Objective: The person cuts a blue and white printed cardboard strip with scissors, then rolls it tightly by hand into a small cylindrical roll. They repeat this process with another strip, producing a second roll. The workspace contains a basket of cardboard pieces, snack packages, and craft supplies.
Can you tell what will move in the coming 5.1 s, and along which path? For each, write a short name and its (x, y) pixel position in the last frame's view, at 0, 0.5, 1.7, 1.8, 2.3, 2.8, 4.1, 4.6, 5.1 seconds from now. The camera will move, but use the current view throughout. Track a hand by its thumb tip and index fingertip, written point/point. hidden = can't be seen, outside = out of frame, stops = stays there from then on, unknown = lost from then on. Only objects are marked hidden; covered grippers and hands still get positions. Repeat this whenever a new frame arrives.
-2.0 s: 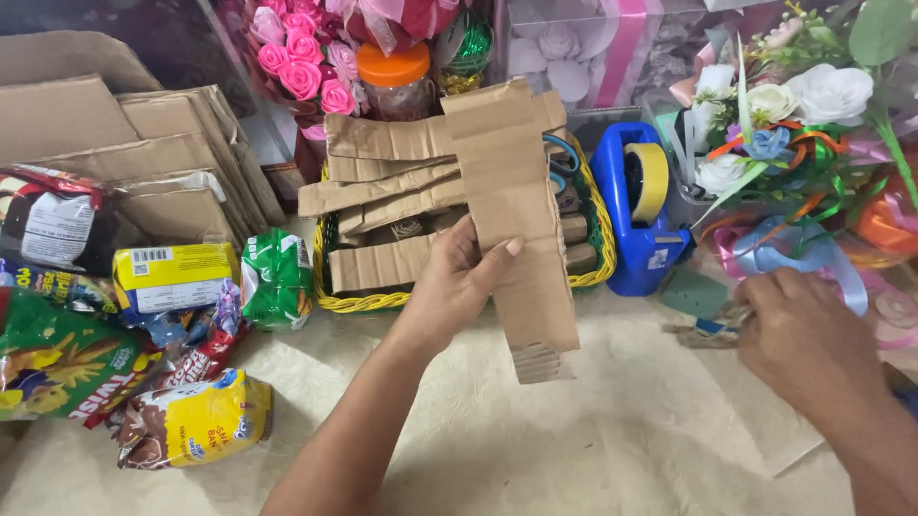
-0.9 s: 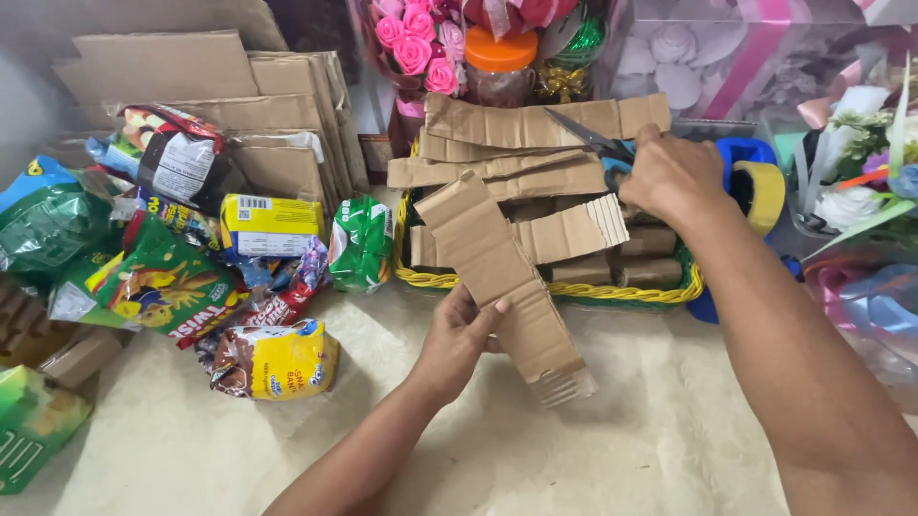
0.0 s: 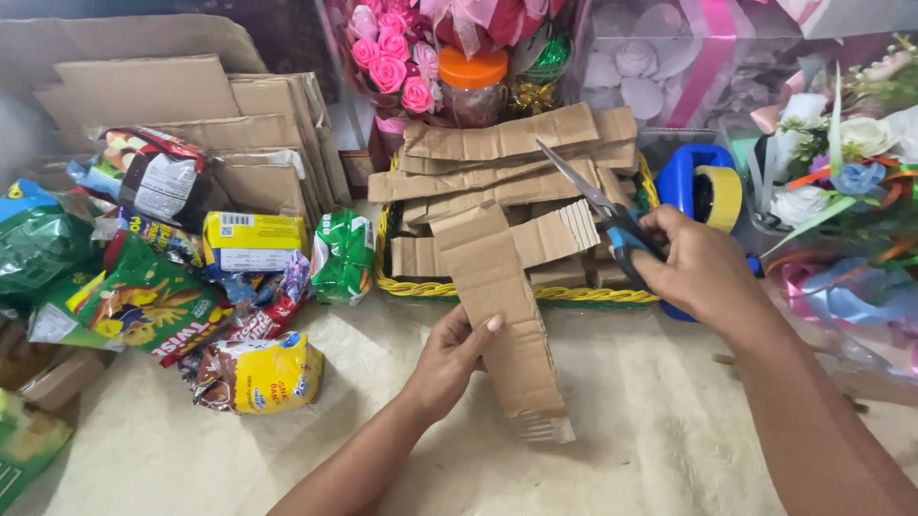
blue and white printed cardboard strip: (502, 318) (535, 388) (574, 300) (596, 307) (584, 248) (543, 185) (529, 175) stops
scissors with blue and black handles: (611, 215) (629, 266) (622, 257) (633, 252) (702, 235) (703, 291) (675, 325) stops
left hand: (495, 320)/(507, 309) (516, 387)/(538, 376) (538, 307)/(597, 320) (564, 306)/(607, 296) (586, 270)/(581, 254) (537, 198)/(540, 180) (525, 191)/(527, 172) (556, 216)/(538, 180) (555, 217)/(536, 182)
right hand: (634, 257)/(642, 235) (631, 298)/(629, 289) (609, 299)/(606, 273) (616, 292)/(617, 265) (666, 273)/(679, 247) (677, 324)/(681, 302) (646, 349)/(657, 358) (643, 350)/(657, 356) (638, 350)/(665, 363)

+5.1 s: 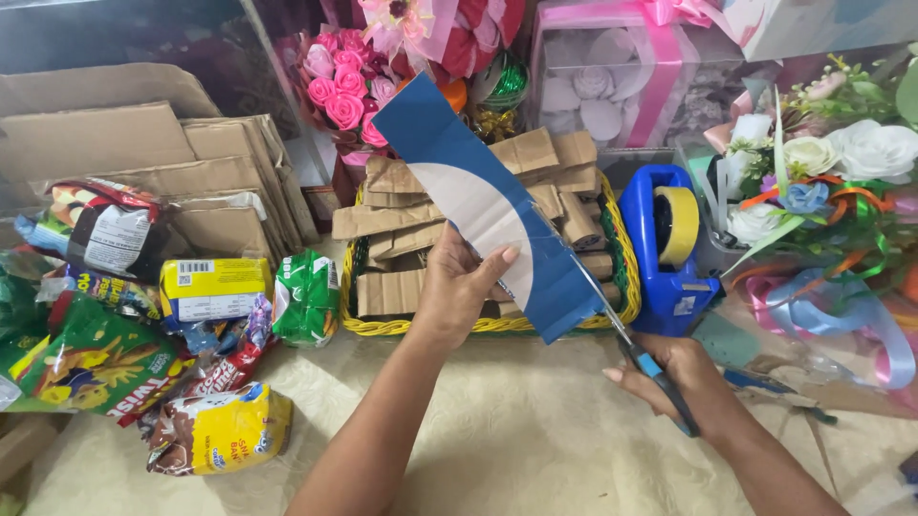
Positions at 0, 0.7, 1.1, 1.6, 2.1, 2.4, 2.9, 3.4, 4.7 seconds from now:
blue and white printed cardboard strip: (488, 209) (509, 225) (530, 238) (534, 227) (534, 237) (532, 235) (549, 249) (558, 271) (568, 281)
left hand: (513, 249)/(495, 213) (531, 262)/(513, 228) (544, 277)/(529, 242) (563, 290)/(532, 234) (565, 292)/(532, 233) (566, 291)/(532, 234) (583, 303)/(547, 238) (551, 277)/(550, 247) (561, 287)/(559, 256)
right hand: (610, 372)/(637, 384) (616, 371)/(639, 380) (610, 375)/(612, 356) (605, 374)/(621, 380) (604, 367)/(607, 367) (611, 370)/(616, 368) (615, 367)/(624, 371) (616, 366)/(605, 342) (634, 327)/(615, 338)

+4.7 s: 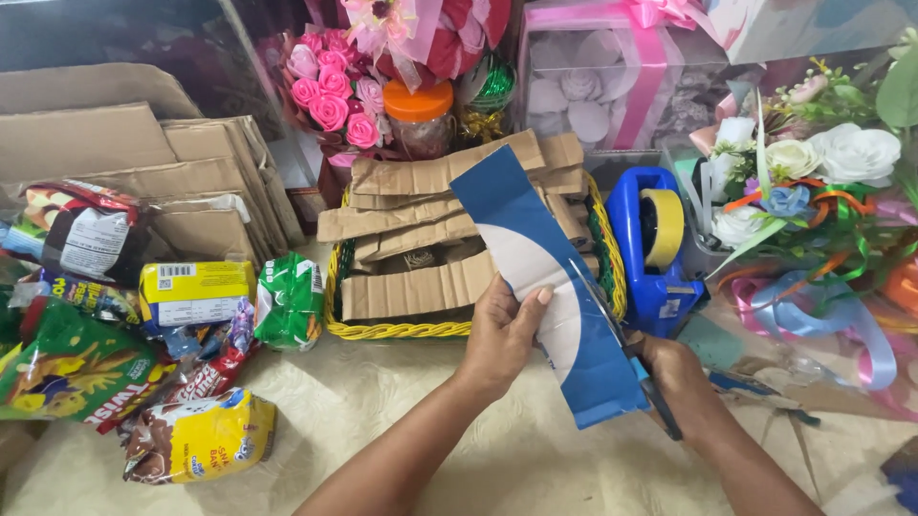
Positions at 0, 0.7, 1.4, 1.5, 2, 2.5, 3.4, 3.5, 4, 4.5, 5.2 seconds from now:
blue and white printed cardboard strip: (552, 284) (555, 295) (561, 301) (566, 305) (577, 320) (599, 340) (700, 388) (701, 390) (712, 402) (553, 239) (494, 374)
scissors with blue and black handles: (637, 364) (645, 369) (636, 354) (639, 354) (639, 345) (654, 348) (742, 386) (744, 390) (750, 400) (767, 382) (550, 203)
left hand: (545, 290)/(544, 259) (548, 293)/(544, 268) (540, 282)/(549, 275) (544, 285)/(554, 283) (554, 296)/(565, 278) (573, 313)/(582, 301) (683, 349)/(688, 354) (681, 350)/(687, 352) (697, 363)/(700, 365) (553, 261)/(558, 244) (480, 364)/(486, 347)
right hand: (619, 329)/(601, 340) (625, 341)/(618, 352) (611, 357)/(603, 341) (619, 355)/(606, 349) (625, 367)/(625, 362) (628, 355)/(620, 348) (716, 402)/(710, 390) (717, 398)/(709, 393) (744, 387)/(731, 389) (772, 404)/(697, 402) (525, 229)/(573, 230)

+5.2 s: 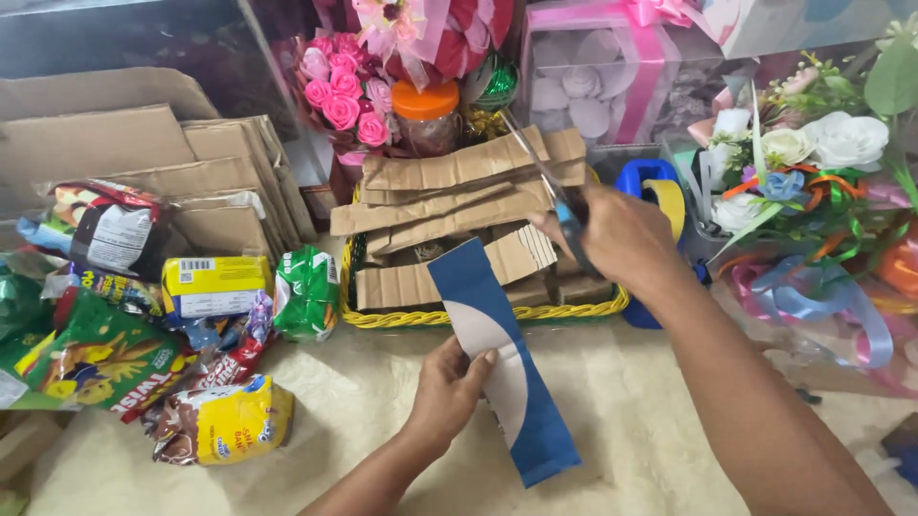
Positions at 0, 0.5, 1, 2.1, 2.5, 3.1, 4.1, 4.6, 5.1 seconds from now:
blue and white printed cardboard strip: (503, 361) (503, 356) (505, 359) (507, 361) (508, 361) (512, 364) (527, 370) (517, 390) (520, 420)
scissors with blue and black handles: (555, 193) (485, 192) (490, 191) (494, 188) (488, 195) (507, 216) (516, 219) stops
left hand: (490, 351)/(495, 335) (490, 348)/(491, 328) (491, 350)/(494, 332) (496, 353)/(495, 333) (496, 354)/(495, 331) (499, 358)/(501, 335) (525, 360)/(511, 342) (485, 339)/(487, 339) (469, 326)/(482, 320)
right hand: (532, 218)/(577, 220) (455, 218)/(514, 167) (461, 219)/(503, 167) (470, 206)/(504, 184) (471, 225)/(489, 182) (509, 250)/(513, 190) (528, 379)/(545, 407) (521, 400)/(534, 424) (521, 419)/(521, 440)

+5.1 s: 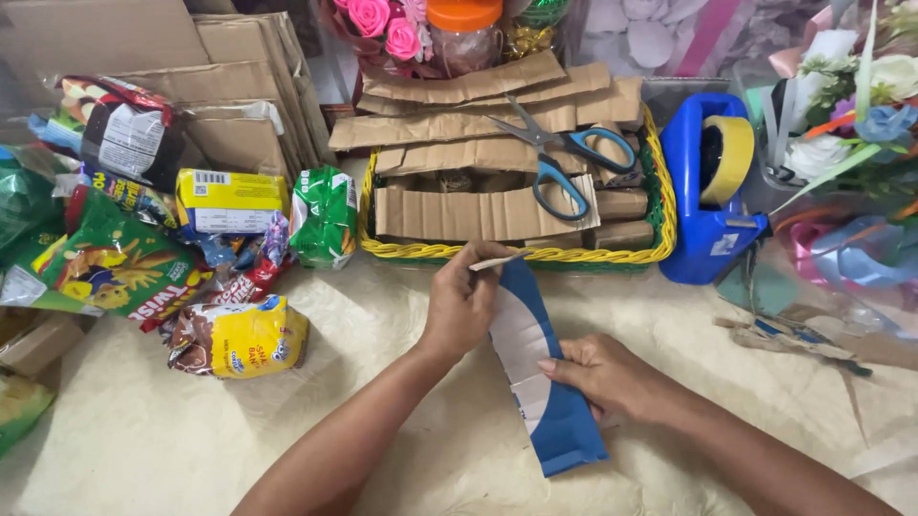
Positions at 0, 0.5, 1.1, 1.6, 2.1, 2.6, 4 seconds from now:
blue and white printed cardboard strip: (539, 364) (531, 355) (571, 285) (566, 316) (561, 303) (562, 304) (565, 294)
left hand: (495, 263)/(509, 259) (482, 248)/(486, 236) (574, 383)/(584, 367) (562, 398)/(567, 384) (542, 369)/(546, 378) (556, 377)/(556, 374) (545, 394)/(546, 401)
right hand: (539, 364)/(538, 385) (538, 369)/(553, 392) (579, 314)/(573, 329) (587, 327)/(608, 344) (604, 365)/(575, 346) (588, 382)/(589, 379) (584, 405)/(599, 412)

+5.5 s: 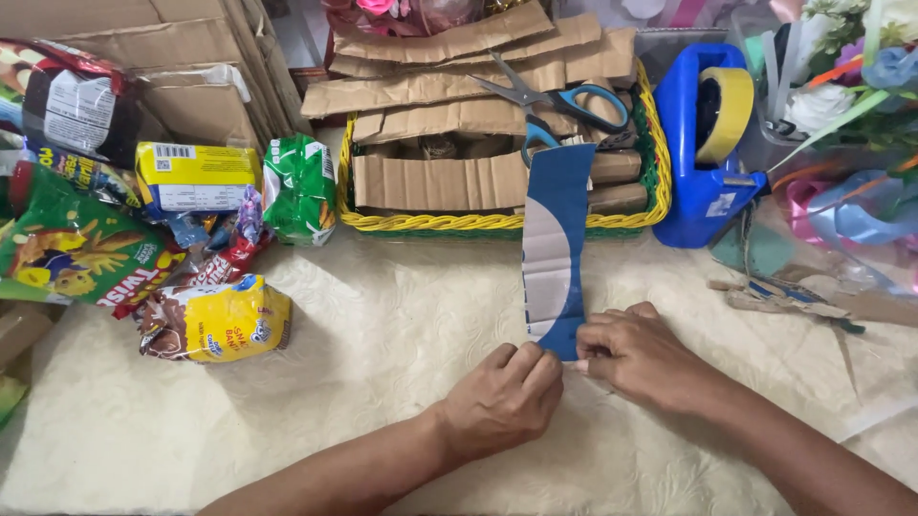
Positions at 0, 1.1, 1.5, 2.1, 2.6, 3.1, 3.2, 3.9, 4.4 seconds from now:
blue and white printed cardboard strip: (554, 255) (547, 246) (543, 261) (569, 264) (552, 258) (560, 254) (568, 253) (568, 271) (567, 272)
left hand: (548, 372)/(539, 387) (542, 347)/(545, 356) (547, 366)/(546, 371) (549, 370)/(552, 382) (550, 351)/(556, 357) (555, 361)/(549, 357) (550, 355)/(547, 355) (564, 362)/(557, 371) (550, 357)/(558, 360)
right hand: (578, 365)/(598, 367) (571, 354)/(581, 358) (571, 368)/(578, 375) (579, 372)/(591, 380) (576, 354)/(581, 357) (575, 356)/(583, 360) (576, 351)/(580, 357) (591, 369)/(590, 365) (589, 352)/(594, 361)

